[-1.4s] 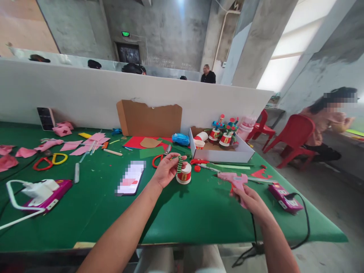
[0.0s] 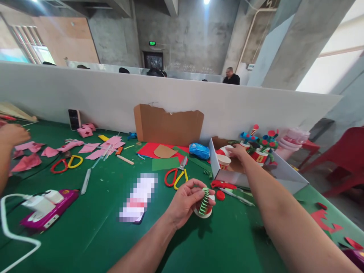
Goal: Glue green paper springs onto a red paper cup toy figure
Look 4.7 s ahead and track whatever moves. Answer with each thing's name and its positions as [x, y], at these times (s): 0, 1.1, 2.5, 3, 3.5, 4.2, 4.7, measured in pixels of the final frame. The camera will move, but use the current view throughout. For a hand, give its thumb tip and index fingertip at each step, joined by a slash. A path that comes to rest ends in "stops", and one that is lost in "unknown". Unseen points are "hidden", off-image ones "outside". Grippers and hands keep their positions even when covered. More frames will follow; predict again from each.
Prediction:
green paper spring: [204, 201] [208, 209] [208, 208] [208, 209] [208, 208] [213, 216] [206, 206]
white and red paper cup: [227, 151] [237, 150] [240, 145] [242, 164] [237, 162] [242, 163] [234, 148]
left hand: [208, 190]/[204, 189] [213, 198]/[207, 193] [213, 198]/[207, 193] [214, 200]/[207, 194] [215, 196]/[209, 195] [219, 205]/[212, 199] [211, 196]/[205, 191]
right hand: [224, 147]/[227, 147] [238, 144]/[236, 145] [240, 136]/[236, 135] [244, 153]/[242, 155] unknown

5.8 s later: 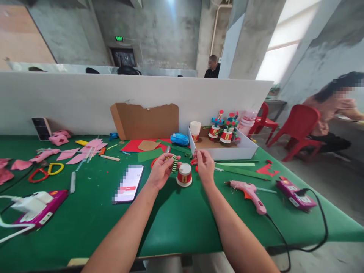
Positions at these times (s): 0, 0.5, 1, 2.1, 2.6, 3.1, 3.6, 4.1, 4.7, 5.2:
green paper spring: [175, 164] [180, 167] [181, 167] [182, 163] [183, 163] [184, 163] [184, 163] [185, 160] [186, 162] [185, 163]
left hand: [175, 156]/[172, 155] [181, 160]/[178, 158] [182, 161]/[179, 158] [182, 160]/[180, 160] [184, 162]/[182, 161] [183, 162]/[183, 160] [185, 163]/[185, 162] [180, 158]/[177, 153] [181, 161]/[181, 158] [182, 164]/[180, 153]
right hand: [198, 149]/[195, 150] [189, 157]/[187, 155] [185, 161]/[182, 156] [181, 164]/[183, 162] [183, 162]/[184, 163] [183, 162]/[185, 164] [184, 162]/[186, 165] [186, 159]/[188, 159] [188, 158]/[186, 159] [184, 160]/[186, 159]

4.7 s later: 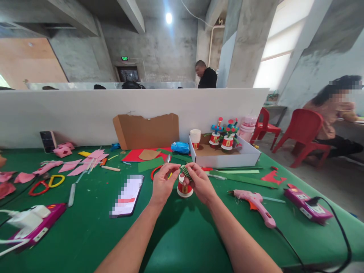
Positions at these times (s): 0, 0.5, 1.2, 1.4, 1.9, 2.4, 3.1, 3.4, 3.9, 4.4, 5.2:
pink hot glue gun: [254, 200] [254, 200] [254, 200] [254, 200] [254, 200] [254, 200] [252, 201] [242, 192] [221, 184] [216, 189] [216, 189]
green paper spring: [185, 171] [184, 172] [183, 168] [182, 166] [179, 169] [181, 170] [197, 191] [190, 190] [184, 185] stops
left hand: [180, 170]/[180, 167] [182, 173]/[179, 162] [180, 170]/[178, 165] [178, 168]/[175, 164] [177, 168]/[174, 165] [183, 171]/[176, 168] [201, 194]/[198, 187] [193, 193]/[189, 187] [188, 187]/[184, 182] [188, 186]/[181, 180] [189, 188]/[181, 180]
right hand: [187, 166]/[186, 168] [183, 169]/[186, 168] [186, 172]/[188, 166] [189, 169]/[190, 166] [184, 173]/[186, 170] [186, 169]/[186, 170] [261, 212]/[262, 212] [248, 202]/[250, 199] [222, 191]/[218, 194] [219, 196]/[213, 202] [217, 194]/[216, 204]

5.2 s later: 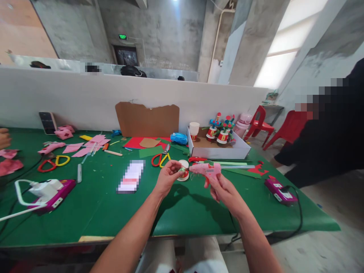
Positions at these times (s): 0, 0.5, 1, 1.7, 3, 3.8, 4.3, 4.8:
pink hot glue gun: [209, 172] [208, 172] [208, 171] [208, 171] [209, 171] [238, 181] stops
green paper spring: [182, 170] [182, 170] [182, 170] [181, 170] [176, 167] [154, 182] [171, 183] [186, 166]
left hand: [186, 172]/[180, 166] [186, 172]/[180, 166] [187, 172]/[180, 166] [187, 172]/[180, 166] [184, 170]/[179, 164] [156, 176]/[152, 165] [168, 177]/[159, 164] [170, 162]/[162, 150]
right hand: [210, 177]/[207, 185] [209, 177]/[208, 186] [209, 177]/[208, 186] [209, 177]/[209, 186] [210, 175]/[206, 179] [234, 182]/[237, 187] [190, 173]/[183, 177] [188, 165]/[183, 164]

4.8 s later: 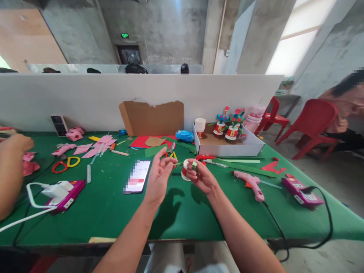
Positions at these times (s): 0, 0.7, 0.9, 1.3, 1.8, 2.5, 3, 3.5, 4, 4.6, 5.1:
green paper spring: [193, 167] [202, 164] [201, 164] [200, 165] [200, 166] [201, 165] [204, 161] [203, 162] [201, 164] stops
left hand: [175, 164]/[168, 150] [182, 169]/[177, 155] [185, 171]/[178, 156] [187, 173]/[181, 159] [183, 170]/[179, 157] [180, 169]/[179, 161] [188, 170]/[187, 150] [191, 172]/[188, 164] [185, 172]/[182, 155] [185, 175]/[186, 158] [187, 172]/[187, 158]
right hand: [195, 166]/[190, 165] [202, 160]/[199, 159] [202, 160]/[199, 159] [200, 162]/[197, 161] [201, 163]/[198, 162] [202, 163]/[198, 162] [201, 159]/[202, 158] [198, 162]/[198, 159] [194, 164]/[193, 161] stops

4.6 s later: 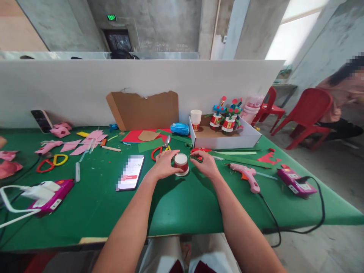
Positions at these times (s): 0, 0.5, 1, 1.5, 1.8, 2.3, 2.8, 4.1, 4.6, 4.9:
left hand: [181, 169]/[181, 152] [183, 166]/[182, 152] [183, 165]/[182, 156] [184, 165]/[183, 156] [184, 166]/[182, 156] [184, 166]/[183, 156] [184, 165]/[182, 155] [166, 145]/[165, 155] [173, 140]/[176, 143] [181, 142]/[184, 144]
right hand: [191, 159]/[189, 157] [190, 160]/[189, 158] [190, 161]/[188, 158] [189, 161]/[187, 158] [189, 160]/[187, 158] [188, 161]/[187, 158] [194, 152]/[191, 151] [205, 147]/[201, 155] [201, 149]/[198, 157] [199, 151]/[196, 158]

